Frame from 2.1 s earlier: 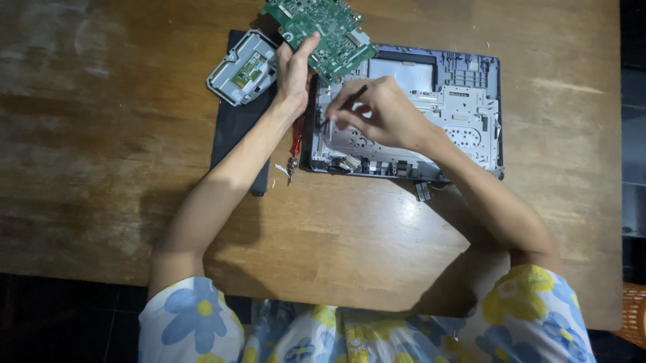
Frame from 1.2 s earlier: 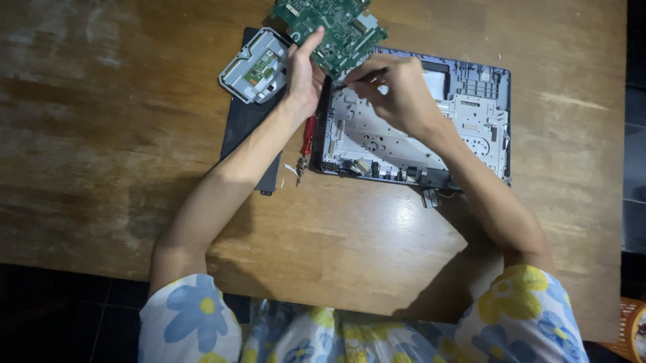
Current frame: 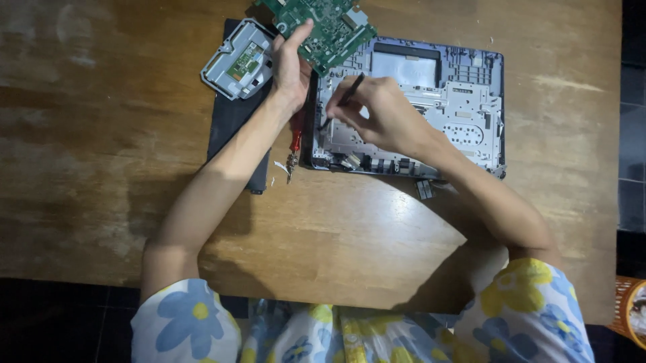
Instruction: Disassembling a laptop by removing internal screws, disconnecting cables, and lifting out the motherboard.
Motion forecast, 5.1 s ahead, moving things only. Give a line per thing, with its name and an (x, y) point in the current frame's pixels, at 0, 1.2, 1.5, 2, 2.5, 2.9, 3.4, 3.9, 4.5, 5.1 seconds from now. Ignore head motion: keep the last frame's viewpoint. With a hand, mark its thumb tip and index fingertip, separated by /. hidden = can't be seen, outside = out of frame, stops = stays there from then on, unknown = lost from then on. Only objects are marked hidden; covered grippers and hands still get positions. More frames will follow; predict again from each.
thin black brush: (342, 101) (365, 140) (382, 126) (402, 88) (380, 116) (389, 57) (361, 62) (372, 51) (385, 49) (402, 43)
left hand: (313, 26)/(297, 30) (311, 29)/(284, 28) (314, 28)/(283, 32) (313, 26)/(281, 33) (314, 23)/(280, 31) (311, 22)/(296, 28) stops
right hand: (330, 113)/(328, 113) (350, 151)/(348, 154) (369, 137)/(365, 137) (386, 95)/(385, 93) (367, 132)/(364, 134) (384, 63)/(371, 66) (346, 70)/(345, 72) (370, 48)/(374, 72) (370, 55)/(375, 68) (389, 47)/(390, 60)

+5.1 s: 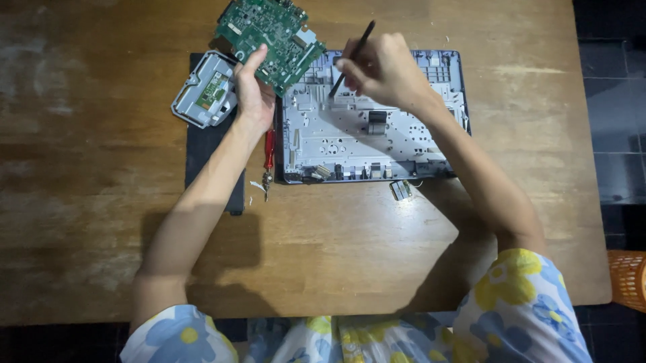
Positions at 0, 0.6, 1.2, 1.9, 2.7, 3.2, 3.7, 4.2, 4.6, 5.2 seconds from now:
thin black brush: (351, 59) (365, 73) (388, 74) (435, 71) (477, 67) (492, 62) (481, 97) (482, 116) (463, 111) (448, 110)
right hand: (340, 65)/(344, 76) (359, 77)/(362, 90) (379, 80)/(380, 87) (423, 76)/(424, 84) (466, 68)/(472, 87) (486, 65)/(487, 89) (472, 102)/(476, 122) (473, 118)/(475, 130) (456, 108)/(473, 130) (431, 116)/(429, 122)

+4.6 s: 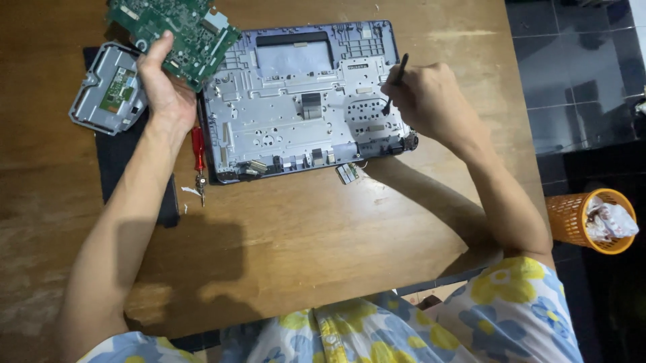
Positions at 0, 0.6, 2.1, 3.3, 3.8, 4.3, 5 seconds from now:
green laptop motherboard: (175, 32) (176, 34) (186, 40) stops
thin black brush: (396, 84) (378, 84) (301, 133) (319, 130) (325, 129) (336, 126) (348, 125)
right hand: (388, 82)/(408, 103) (361, 93)/(362, 99) (292, 149)/(293, 152) (305, 141)/(313, 148) (311, 144)/(321, 153) (320, 134)/(330, 140) (331, 136)/(335, 144)

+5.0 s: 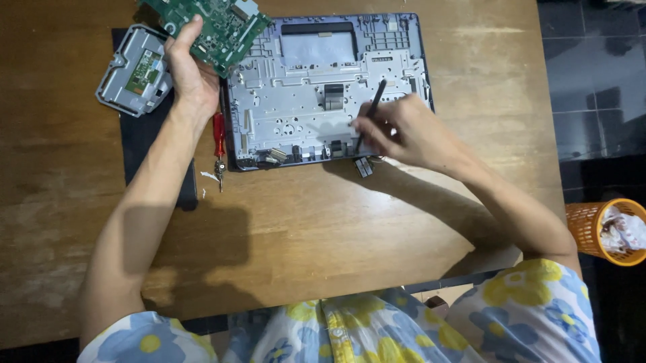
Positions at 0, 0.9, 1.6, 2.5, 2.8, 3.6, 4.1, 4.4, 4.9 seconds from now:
thin black brush: (370, 116) (419, 109) (449, 95) (321, 116) (292, 110) (315, 69) (314, 138) (329, 117) (350, 78)
right hand: (354, 127)/(356, 136) (408, 111)/(411, 120) (434, 98)/(436, 108) (309, 118)/(304, 125) (276, 118)/(275, 128) (304, 78)/(298, 87) (302, 155)/(308, 174) (315, 140)/(326, 160) (333, 93)/(329, 100)

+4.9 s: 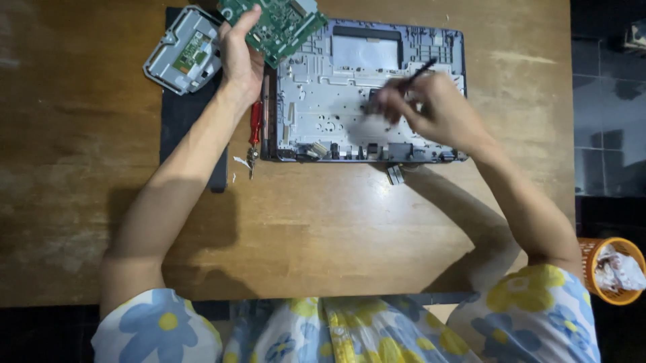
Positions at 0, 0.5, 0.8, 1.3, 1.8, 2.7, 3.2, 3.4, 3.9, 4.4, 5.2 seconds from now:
green laptop motherboard: (273, 18) (286, 28) (360, 54) (368, 88) (365, 98) stops
thin black brush: (401, 85) (390, 99) (396, 79) (438, 59) (435, 47) (456, 40) (456, 55) (439, 87) (466, 48) (422, 117) (392, 132)
left hand: (257, 14)/(247, 12) (274, 23)/(270, 13) (347, 62)/(335, 72) (339, 66)/(320, 100) (342, 73)/(320, 109) (347, 79)/(320, 110) (345, 79)/(320, 109) (347, 80)/(320, 111) (346, 81)/(318, 111) (343, 78)/(324, 118) (344, 77)/(326, 116)
right hand: (382, 97)/(374, 103) (372, 112)/(365, 125) (371, 87)/(360, 92) (405, 52)/(389, 63) (398, 45)/(386, 60) (428, 41)/(420, 44) (432, 68)/(421, 66) (421, 102)/(411, 101) (447, 52)/(437, 54) (413, 132)/(403, 138) (366, 150)/(370, 160)

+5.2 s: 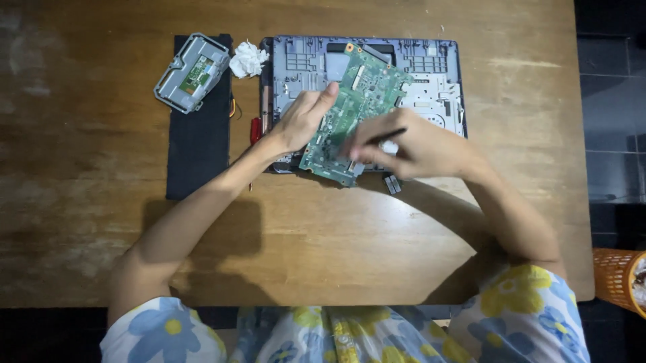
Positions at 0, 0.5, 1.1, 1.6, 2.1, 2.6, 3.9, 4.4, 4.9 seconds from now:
green laptop motherboard: (354, 114) (354, 111) (354, 107) (355, 109) (355, 110) (356, 110) (353, 111) (307, 51) (245, 35)
thin black brush: (373, 142) (370, 125) (353, 160) (397, 150) (405, 141) (401, 144) (431, 112) (335, 159) (233, 164)
left hand: (333, 91)/(319, 128) (333, 89)/(321, 127) (331, 87)/(323, 126) (333, 89)/(314, 120) (334, 90)/(317, 122) (335, 89)/(316, 122) (335, 89)/(328, 126) (308, 67)/(318, 101) (257, 33)/(257, 57)
right hand: (349, 160)/(354, 169) (345, 129)/(341, 134) (335, 172)/(341, 180) (373, 161)/(366, 165) (390, 143)/(383, 145) (369, 153)/(359, 155) (405, 117)/(399, 118) (323, 161)/(317, 162) (250, 139)/(242, 138)

